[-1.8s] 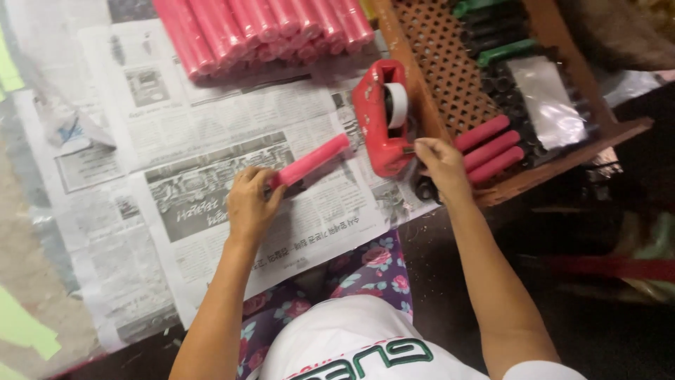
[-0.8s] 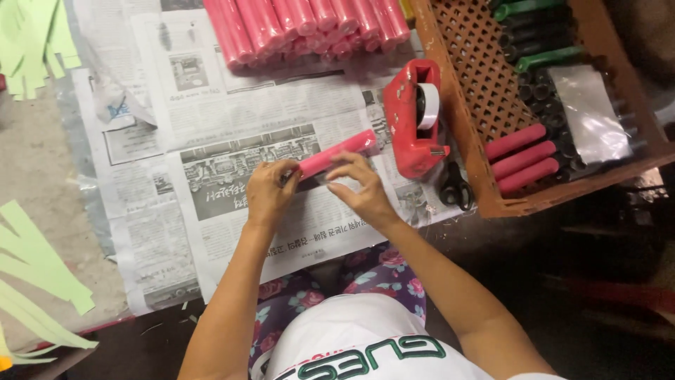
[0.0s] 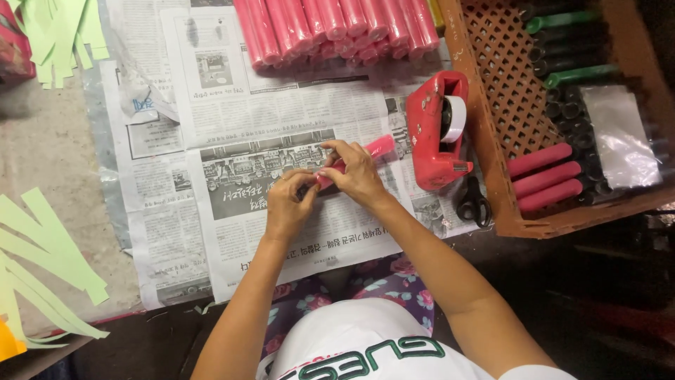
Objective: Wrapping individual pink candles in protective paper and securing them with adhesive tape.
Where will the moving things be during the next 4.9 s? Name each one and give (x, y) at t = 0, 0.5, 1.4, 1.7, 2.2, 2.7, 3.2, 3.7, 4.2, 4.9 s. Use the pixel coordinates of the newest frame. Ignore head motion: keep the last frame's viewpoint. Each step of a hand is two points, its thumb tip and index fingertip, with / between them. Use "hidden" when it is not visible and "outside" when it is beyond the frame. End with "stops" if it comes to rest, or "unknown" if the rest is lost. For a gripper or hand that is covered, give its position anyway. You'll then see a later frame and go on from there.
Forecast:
pink candle: (353, 161) (351, 163) (342, 153) (342, 152) (339, 150) (339, 147) (343, 153) (348, 155) (338, 156) (339, 151)
left hand: (319, 187)/(317, 181) (310, 198)/(294, 180) (369, 163)/(357, 133) (373, 157)/(355, 131) (368, 151)/(350, 123) (364, 169)/(343, 113) (362, 155)/(363, 125) (365, 177)/(367, 135) (364, 163)/(350, 136) (372, 152)/(347, 133)
right hand: (319, 175)/(320, 147) (359, 184)/(342, 165) (466, 147)/(464, 149) (472, 162)/(472, 166) (411, 183)/(404, 183) (386, 127)/(366, 131) (354, 138)/(360, 130) (366, 137)/(355, 124) (463, 159)/(460, 160) (418, 198)/(416, 199)

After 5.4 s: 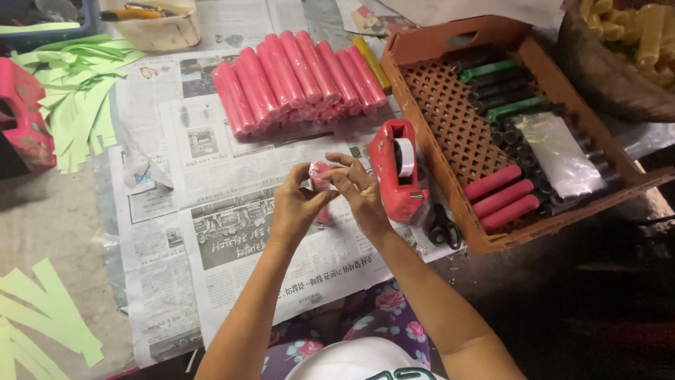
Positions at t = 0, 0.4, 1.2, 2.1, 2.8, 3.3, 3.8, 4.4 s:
pink candle: (321, 188) (325, 190) (315, 187) (368, 76) stops
pink candle: (493, 182) (493, 182) (493, 182) (493, 182) (483, 168) (459, 137) (305, 187) (293, 217)
left hand: (338, 194)/(317, 165) (333, 186)/(325, 164) (312, 180)/(303, 152) (312, 206)/(292, 179) (314, 205)/(293, 181) (381, 184)/(382, 152) (297, 207)/(295, 184) (287, 238)/(280, 209)
right hand: (334, 172)/(322, 175) (327, 170)/(324, 171) (310, 189)/(312, 180) (385, 83)/(397, 26) (471, 168)/(485, 152) (472, 135)/(451, 131) (518, 143)/(512, 145) (556, 174)/(553, 171)

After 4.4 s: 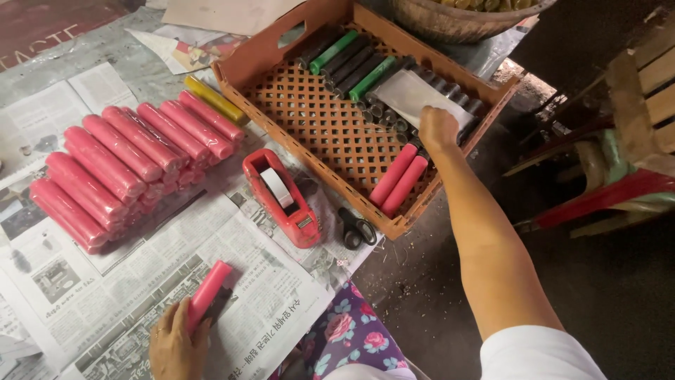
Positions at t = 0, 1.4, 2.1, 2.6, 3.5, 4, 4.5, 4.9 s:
pink candle: (204, 298) (205, 301) (183, 320) (195, 321) (202, 280) (200, 300) (205, 299) (210, 294)
clear plastic wrapping sheet: (420, 101) (415, 105) (155, 285) (164, 298) (198, 303) (204, 304) (204, 303) (208, 297)
left hand: (207, 322)/(184, 298) (213, 326)/(185, 302) (177, 291)/(133, 257) (169, 319)/(173, 315) (195, 320)/(194, 315) (209, 322)/(214, 328) (204, 320)/(209, 324) (204, 318)/(209, 324)
right hand: (431, 124)/(428, 123) (445, 96)/(436, 106) (146, 274)/(159, 279) (201, 307)/(186, 306) (224, 281)/(207, 268) (223, 298)/(203, 290) (224, 298)/(208, 290) (227, 292)/(212, 286)

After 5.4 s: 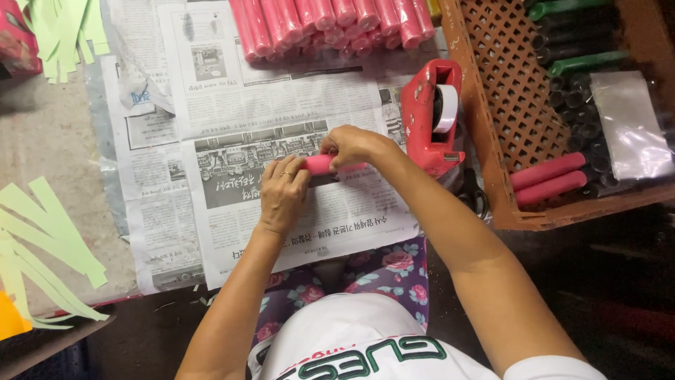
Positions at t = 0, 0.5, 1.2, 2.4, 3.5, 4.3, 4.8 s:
left hand: (310, 172)/(307, 177) (301, 172)/(299, 157) (310, 173)/(311, 162) (304, 166)/(308, 159) (304, 158)/(304, 153) (314, 158)/(303, 142) (309, 162)/(314, 159)
right hand: (332, 173)/(322, 161) (339, 168)/(335, 156) (459, 151)/(459, 150) (318, 167)/(319, 155) (328, 176)/(325, 162) (322, 179)/(323, 166) (321, 179)/(325, 168)

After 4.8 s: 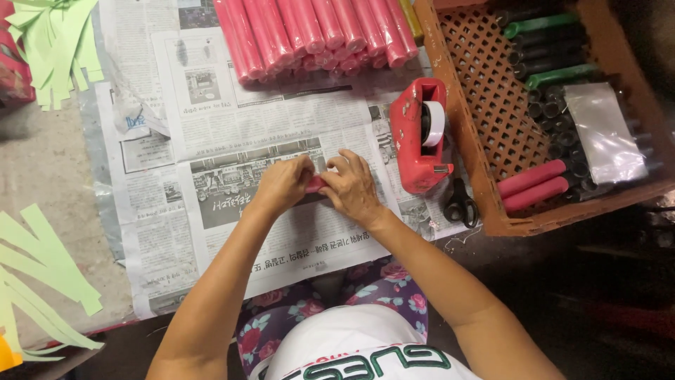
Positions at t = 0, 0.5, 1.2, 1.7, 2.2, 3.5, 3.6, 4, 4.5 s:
pink candle: (315, 184) (324, 186) (320, 174) (326, 165) (326, 163) (319, 161) (320, 160) (328, 149) (320, 151)
clear plastic wrapping sheet: (315, 183) (324, 186) (320, 174) (326, 165) (326, 163) (319, 161) (320, 160) (328, 149) (320, 151)
left hand: (308, 175)/(312, 172) (313, 198)/(317, 156) (307, 185)/(312, 173) (309, 179)/(312, 167) (309, 178)/(312, 167) (299, 185)/(309, 164) (303, 186)/(308, 163) (314, 182)/(310, 159) (334, 160)/(306, 118)
right hand: (320, 191)/(324, 179) (331, 204)/(329, 173) (327, 180)/(323, 159) (455, 158)/(453, 158) (450, 183)/(449, 183) (321, 176)/(327, 172) (321, 177)/(328, 172) (329, 146)/(330, 154) (320, 159)/(318, 138)

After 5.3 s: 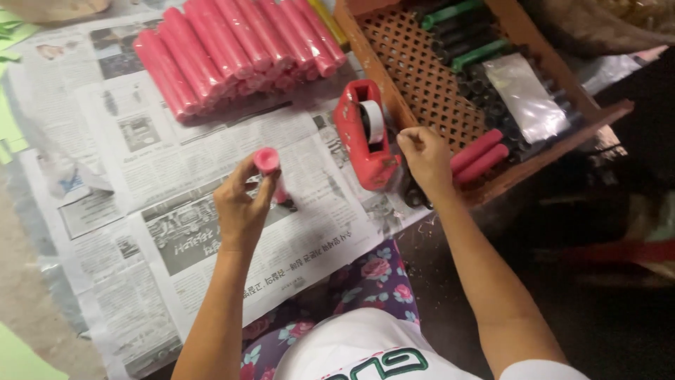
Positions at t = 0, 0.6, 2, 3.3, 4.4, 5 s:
left hand: (278, 172)/(263, 155) (280, 168)/(264, 156) (289, 170)/(264, 141) (301, 185)/(260, 153) (287, 177)/(267, 153) (281, 175)/(263, 145)
right hand: (399, 136)/(401, 134) (401, 180)/(401, 180) (282, 140)/(266, 149) (277, 189)/(275, 169) (400, 181)/(400, 184) (285, 151)/(271, 157)

